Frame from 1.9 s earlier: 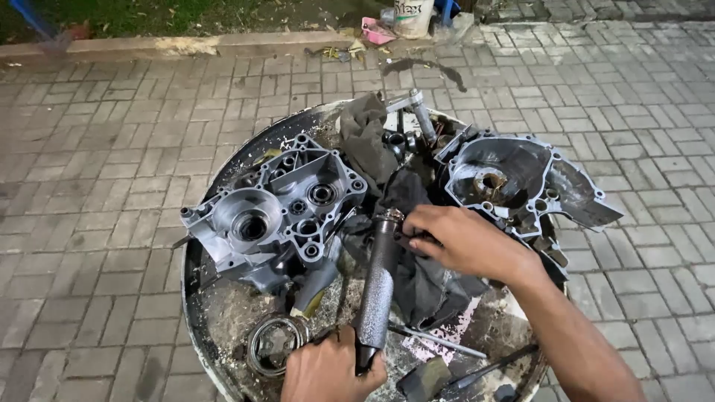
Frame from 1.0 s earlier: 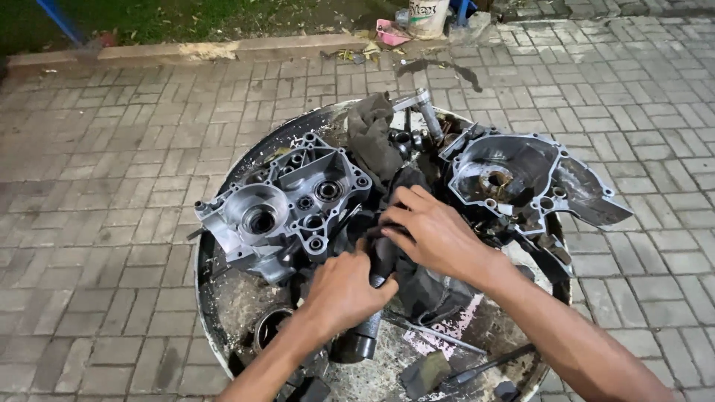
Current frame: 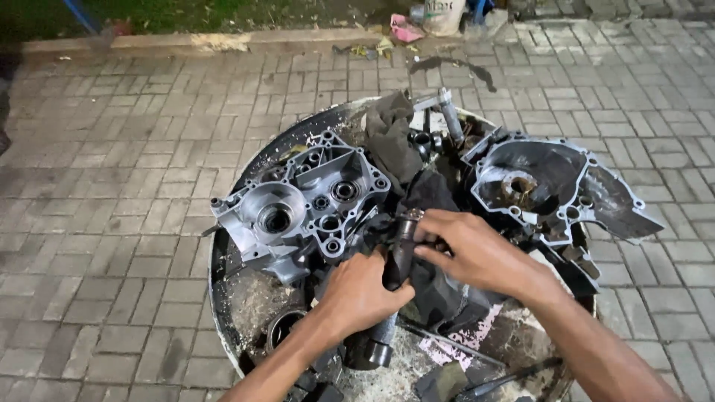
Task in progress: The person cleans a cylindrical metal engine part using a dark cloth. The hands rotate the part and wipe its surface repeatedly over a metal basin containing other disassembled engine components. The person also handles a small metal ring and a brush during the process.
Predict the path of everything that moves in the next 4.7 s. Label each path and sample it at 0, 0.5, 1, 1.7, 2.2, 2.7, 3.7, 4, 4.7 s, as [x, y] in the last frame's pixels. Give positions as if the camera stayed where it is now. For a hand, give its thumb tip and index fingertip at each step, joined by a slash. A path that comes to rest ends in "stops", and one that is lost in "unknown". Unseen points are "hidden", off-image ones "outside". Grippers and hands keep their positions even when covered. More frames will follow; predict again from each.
small dark abrasive cloth: [425, 242] [447, 231] [431, 239] [427, 243] [388, 250] [403, 249] [391, 245] [399, 248] [405, 252]
left hand: [412, 283]/[396, 283] [420, 290]/[391, 276] [423, 297]/[388, 301] [421, 294]/[387, 306] [420, 302]/[387, 304] [421, 298]/[383, 310] [414, 294]/[398, 286] [419, 297]/[389, 304] [415, 300]/[395, 300]
right hand: [418, 257]/[419, 254] [438, 245]/[428, 233] [428, 248]/[421, 236] [422, 257]/[419, 246] [390, 252]/[389, 248] [409, 253]/[401, 250] [395, 258]/[384, 244] [403, 261]/[396, 254] [404, 266]/[403, 261]

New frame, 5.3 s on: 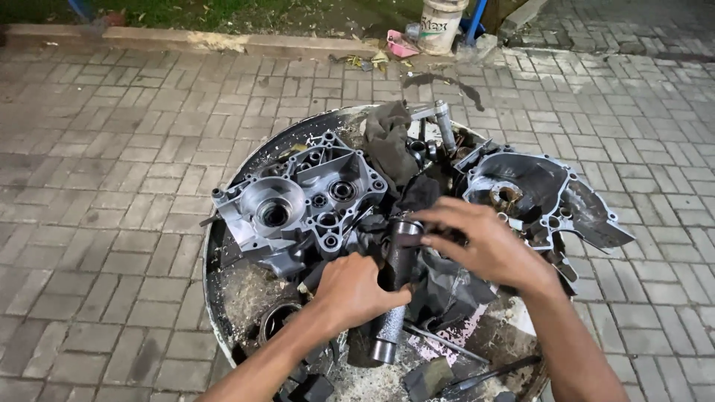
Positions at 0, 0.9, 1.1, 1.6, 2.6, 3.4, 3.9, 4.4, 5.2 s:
small dark abrasive cloth: [429, 237] [427, 250] [422, 254] [404, 256] [435, 213] [385, 262] [404, 265] [400, 274] [379, 286]
left hand: [410, 293]/[372, 308] [408, 288]/[382, 299] [407, 285]/[375, 298] [409, 298]/[380, 297] [413, 338]/[378, 326] [410, 323]/[372, 338] [405, 329]/[375, 336] [406, 331]/[371, 334] [401, 333]/[375, 339]
right hand: [422, 244]/[407, 225] [417, 268]/[419, 262] [415, 267]/[415, 261] [401, 268]/[391, 258] [429, 219]/[421, 210] [383, 268]/[383, 258] [401, 272]/[399, 272] [398, 285]/[389, 274] [380, 294]/[379, 285]

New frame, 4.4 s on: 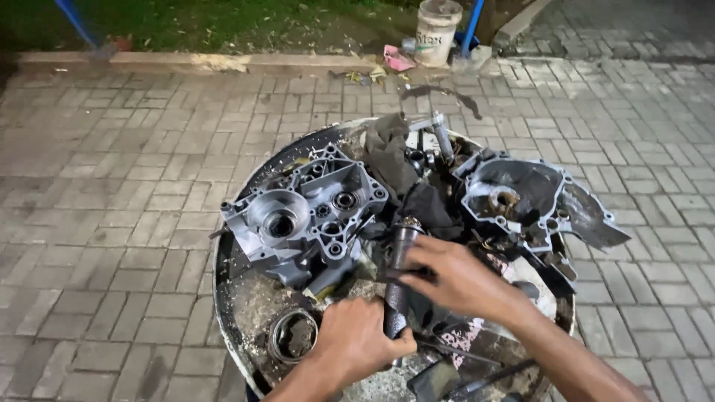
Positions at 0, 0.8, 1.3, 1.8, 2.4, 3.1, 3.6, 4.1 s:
small dark abrasive cloth: [403, 274] [384, 286] [395, 291] [405, 300] [400, 310] [394, 322] [392, 333] [364, 327]
left hand: [411, 330]/[377, 334] [407, 332]/[381, 338] [406, 328]/[377, 341] [406, 333]/[381, 349] [416, 363]/[371, 392] [416, 377]/[365, 390] [416, 365]/[373, 372] [409, 363]/[372, 364]
right hand: [402, 284]/[393, 274] [384, 293]/[384, 285] [395, 300]/[388, 294] [412, 309]/[399, 302] [407, 320]/[384, 305] [398, 331]/[390, 313] [399, 338]/[392, 324] [373, 334]/[376, 327]

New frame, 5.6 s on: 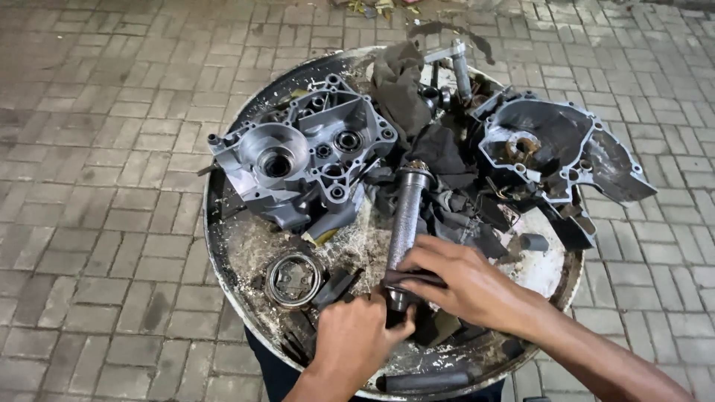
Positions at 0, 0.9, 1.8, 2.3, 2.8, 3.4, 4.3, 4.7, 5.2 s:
small dark abrasive cloth: [407, 278] [412, 277] [445, 200] [438, 167] [457, 142] [489, 123] [428, 167] [404, 215] [406, 213]
left hand: [417, 312]/[375, 336] [420, 314]/[376, 340] [417, 316]/[373, 319] [415, 316]/[372, 324] [391, 308]/[362, 278] [395, 290]/[362, 297] [391, 292]/[352, 269] [385, 287]/[349, 265] [392, 292]/[353, 267]
right hand: [406, 286]/[402, 280] [408, 290]/[407, 283] [433, 208]/[436, 198] [432, 172]/[437, 166] [447, 140]/[436, 134] [479, 124]/[482, 112] [420, 178]/[414, 155] [401, 229]/[388, 214] [410, 235]/[395, 218]

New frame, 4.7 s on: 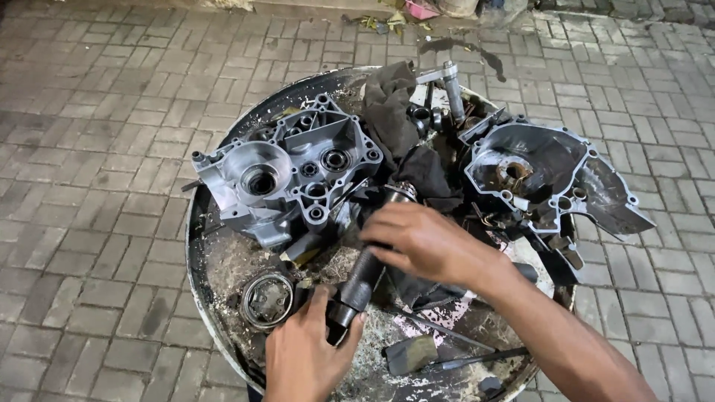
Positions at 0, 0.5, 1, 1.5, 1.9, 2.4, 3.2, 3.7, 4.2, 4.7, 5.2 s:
small dark abrasive cloth: [374, 242] [376, 240] [355, 302] [374, 276] [382, 271] [361, 298] [353, 297] [373, 271] [376, 247] [355, 301] [357, 275]
left hand: [358, 315]/[325, 288] [365, 320]/[330, 291] [360, 319]/[334, 300] [360, 322]/[333, 300] [361, 325]/[335, 306] [358, 323]/[333, 302] [359, 323]/[333, 290] [361, 326]/[332, 299] [360, 324]/[333, 298] [361, 324]/[332, 291] [358, 323]/[334, 300]
right hand: [371, 257]/[358, 241] [380, 263]/[365, 245] [367, 335]/[347, 311] [368, 294]/[369, 282] [368, 282]/[364, 274] [362, 311]/[349, 289] [363, 333]/[348, 308] [365, 283]/[358, 275] [377, 264]/[359, 237] [366, 316]/[345, 312] [372, 273]/[349, 282]

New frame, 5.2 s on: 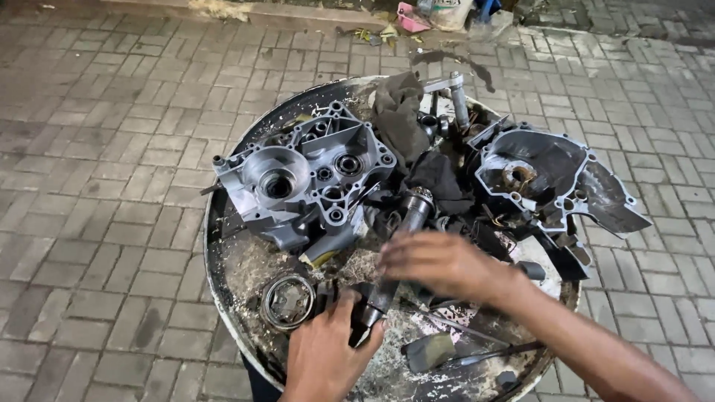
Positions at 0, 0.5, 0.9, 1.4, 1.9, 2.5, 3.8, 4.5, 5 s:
small dark abrasive cloth: [385, 271] hidden hidden hidden [369, 312] [363, 318] [377, 296] [367, 306] [367, 298]
left hand: [381, 320]/[353, 300] [381, 324]/[344, 289] [381, 320]/[348, 292] [380, 320]/[354, 309] [379, 325]/[333, 283] [379, 334]/[335, 284] [382, 318]/[344, 286] stops
right hand: [400, 269]/[379, 278] [386, 324]/[370, 324] [388, 292]/[374, 298] [399, 279]/[377, 289] [387, 332]/[370, 329] [383, 344]/[366, 335] [396, 290]/[367, 292] [389, 315]/[364, 324] [388, 304]/[363, 311]

